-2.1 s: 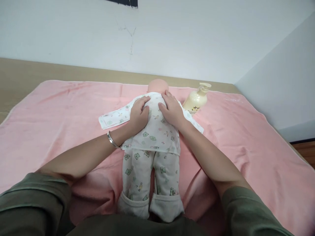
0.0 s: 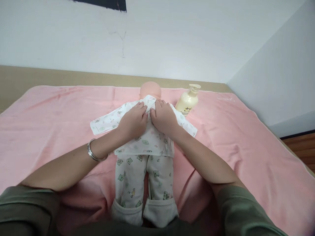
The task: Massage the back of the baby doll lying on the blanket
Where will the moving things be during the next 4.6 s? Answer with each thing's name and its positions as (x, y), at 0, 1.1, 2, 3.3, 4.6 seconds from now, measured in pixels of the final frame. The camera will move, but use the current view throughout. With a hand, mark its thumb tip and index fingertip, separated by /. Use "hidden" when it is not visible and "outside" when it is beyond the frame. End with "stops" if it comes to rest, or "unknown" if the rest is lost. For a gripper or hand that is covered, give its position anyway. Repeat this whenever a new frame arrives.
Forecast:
left hand: (146, 113)/(147, 108) (146, 111)/(145, 102) (144, 104)/(144, 107) stops
right hand: (153, 108)/(154, 104) (153, 104)/(155, 103) (147, 116)/(148, 106) (148, 114)/(151, 111) (151, 108)/(151, 107)

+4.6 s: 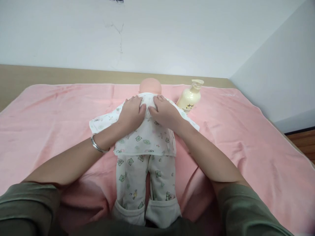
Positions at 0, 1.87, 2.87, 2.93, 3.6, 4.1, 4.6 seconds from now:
right hand: (151, 106)/(152, 105) (150, 106)/(147, 97) (148, 106)/(146, 93) (147, 108)/(146, 97) (187, 77)/(190, 68) (188, 81)/(185, 82) (189, 80)/(185, 85)

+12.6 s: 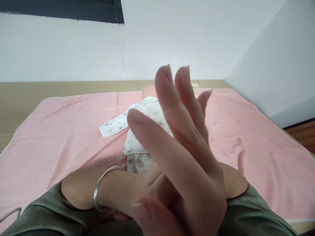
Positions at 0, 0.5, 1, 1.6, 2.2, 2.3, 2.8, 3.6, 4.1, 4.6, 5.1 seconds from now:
baby doll in white patterned pajamas: (147, 144) (147, 144) (153, 141) stops

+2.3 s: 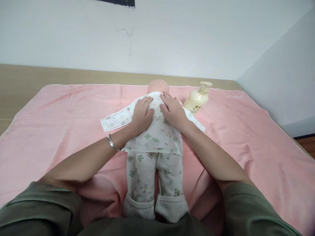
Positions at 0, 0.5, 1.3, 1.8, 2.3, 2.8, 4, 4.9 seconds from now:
left hand: (151, 107)/(153, 99) (151, 107)/(154, 99) (151, 105)/(155, 98) (154, 109)/(156, 105) (154, 109)/(157, 105) (156, 108)/(156, 103) (156, 108)/(153, 107) (154, 106)/(153, 107)
right hand: (162, 104)/(160, 94) (162, 104)/(158, 96) (160, 109)/(162, 99) (160, 104)/(162, 102) (161, 101)/(164, 103) (161, 102)/(162, 103) (160, 103)/(160, 96) (159, 105)/(160, 103)

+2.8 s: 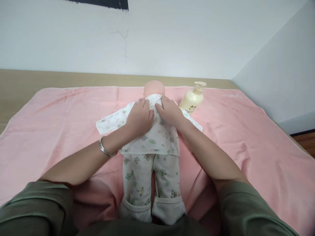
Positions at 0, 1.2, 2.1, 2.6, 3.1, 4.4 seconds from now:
right hand: (157, 103)/(158, 103) (155, 104)/(156, 96) (154, 106)/(156, 103) (156, 101)/(160, 100) (155, 108)/(149, 101) (156, 107)/(154, 99)

